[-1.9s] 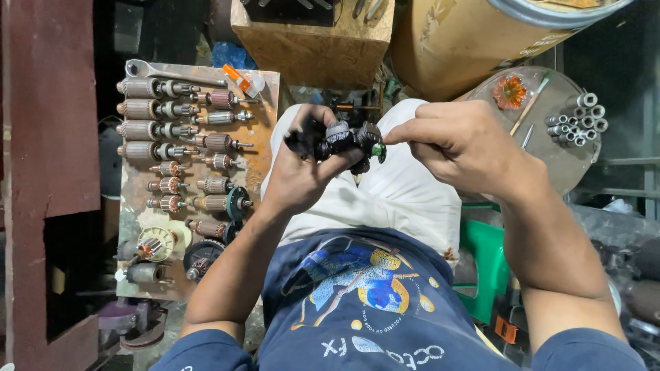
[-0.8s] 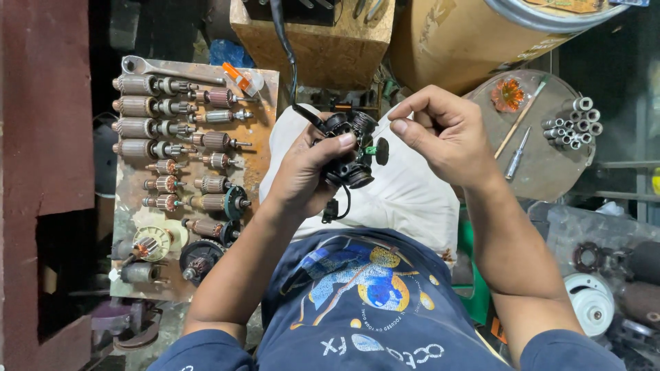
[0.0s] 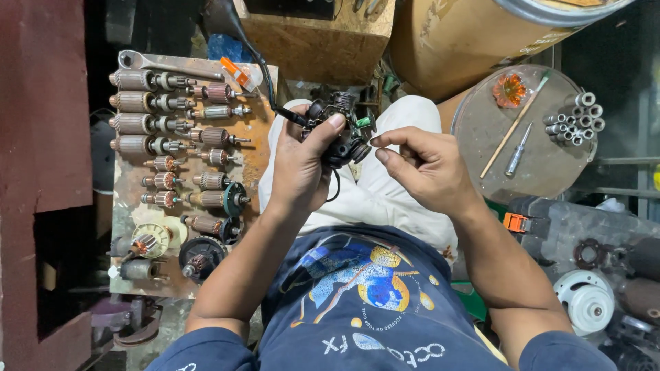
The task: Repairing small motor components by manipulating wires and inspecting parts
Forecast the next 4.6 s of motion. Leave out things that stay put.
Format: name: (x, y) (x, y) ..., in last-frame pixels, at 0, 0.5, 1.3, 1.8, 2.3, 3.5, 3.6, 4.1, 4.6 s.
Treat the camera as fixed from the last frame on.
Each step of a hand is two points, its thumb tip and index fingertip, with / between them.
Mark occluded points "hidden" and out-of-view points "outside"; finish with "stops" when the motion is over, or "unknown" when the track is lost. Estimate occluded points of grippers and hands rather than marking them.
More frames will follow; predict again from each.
black motor assembly with cable and green part: (337, 129) (338, 130) (344, 140) (347, 143) (346, 145) (344, 145) (344, 145) (330, 128) (339, 141)
left hand: (337, 118)/(319, 113) (342, 124)/(314, 116) (350, 128)/(322, 120) (358, 138)/(330, 129) (350, 137)/(333, 126) (354, 139)/(323, 127) (356, 140)/(325, 126) (330, 120)/(305, 113) (347, 133)/(316, 122)
right hand: (381, 153)/(380, 149) (381, 143)/(372, 143) (375, 130)/(371, 132) (380, 120)/(385, 128) (380, 130)/(386, 126) (380, 121)/(382, 127) (379, 124)/(380, 128) (372, 145)/(368, 141) (381, 122)/(378, 125)

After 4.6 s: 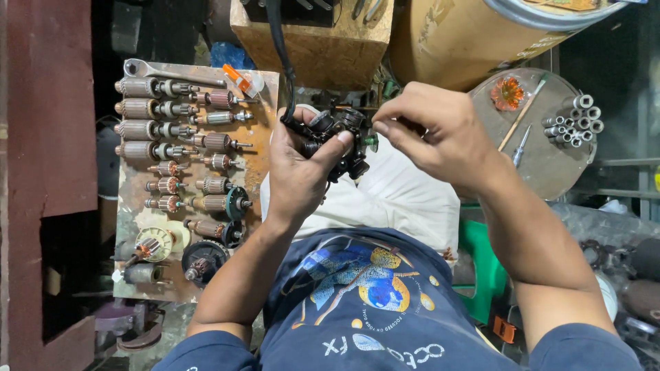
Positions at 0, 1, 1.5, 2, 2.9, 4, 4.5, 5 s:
black motor assembly with cable and green part: (338, 141) (335, 140) (331, 129) (327, 125) (347, 111) outside outside outside
long wooden paintbrush with green tip: (517, 123) (517, 123) (517, 123) (517, 123) (517, 123) (536, 94) (623, 65) (579, 65)
left hand: (347, 134)/(316, 123) (351, 135)/(320, 122) (330, 119)/(313, 113) (328, 116)/(301, 112) (350, 101)/(331, 93) outside outside outside
right hand: (379, 122)/(377, 125) (375, 122)/(377, 127) (367, 134)/(365, 133) (361, 135)/(362, 133) (376, 126)/(375, 122) (532, 105)/(524, 97) (621, 58)/(620, 58) (570, 67)/(567, 64)

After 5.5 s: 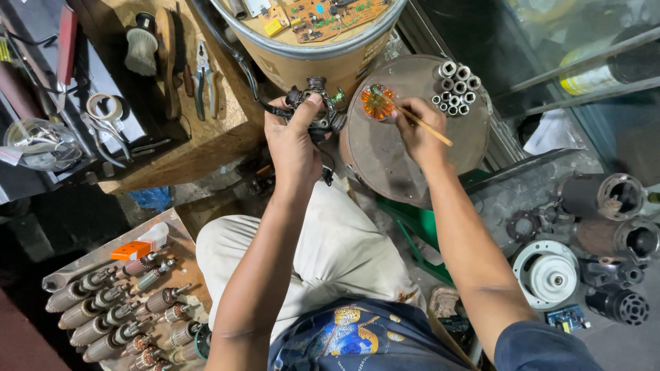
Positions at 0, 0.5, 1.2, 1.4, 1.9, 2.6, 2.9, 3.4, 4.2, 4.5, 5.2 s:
black motor assembly with cable and green part: (316, 108) (325, 111) (337, 103) (336, 98) (340, 95) (344, 97) (345, 96) stops
long wooden paintbrush with green tip: (410, 116) (404, 126) (414, 133) (442, 136) (475, 153) (463, 153) (463, 151) (467, 155) (467, 159) (466, 158) (472, 154)
left hand: (314, 94)/(294, 101) (327, 90)/(306, 97) (338, 86)/(316, 92) (337, 83)/(315, 91) (338, 82)/(316, 90) (346, 81)/(324, 87) (348, 80)/(325, 86) (348, 80)/(325, 85) (347, 80)/(324, 86) (351, 82)/(326, 87) (353, 86)/(330, 87)
right hand: (393, 112)/(395, 106) (390, 118)/(391, 111) (397, 122)/(396, 115) (417, 122)/(417, 117) (441, 131)/(443, 127) (430, 130)/(430, 126) (430, 129)/(430, 125) (433, 131)/(431, 130) (434, 134)/(431, 135) (433, 136)/(428, 137) (438, 128)/(433, 128)

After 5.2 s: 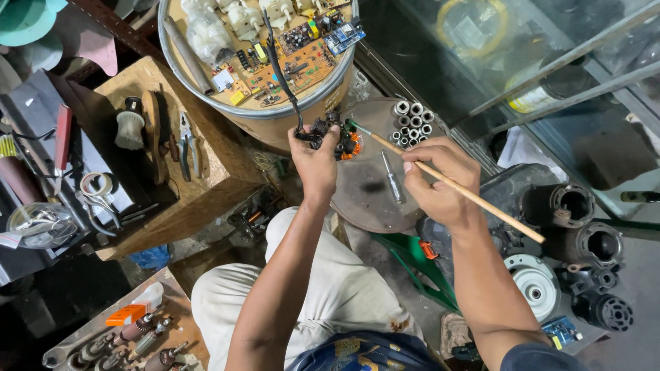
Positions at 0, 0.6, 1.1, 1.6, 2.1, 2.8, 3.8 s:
black motor assembly with cable and green part: (330, 136) (327, 136) (315, 131) stops
long wooden paintbrush with green tip: (445, 180) (437, 182) (404, 141) (398, 148) stops
left hand: (332, 127)/(312, 131) (329, 126)/(307, 130) (319, 119)/(296, 128) stops
right hand: (410, 160)/(405, 161) (407, 165)/(400, 166) (385, 141)/(384, 137) (381, 139)/(382, 139) (391, 141)/(387, 141) (394, 146)/(387, 148) (398, 148)/(392, 154)

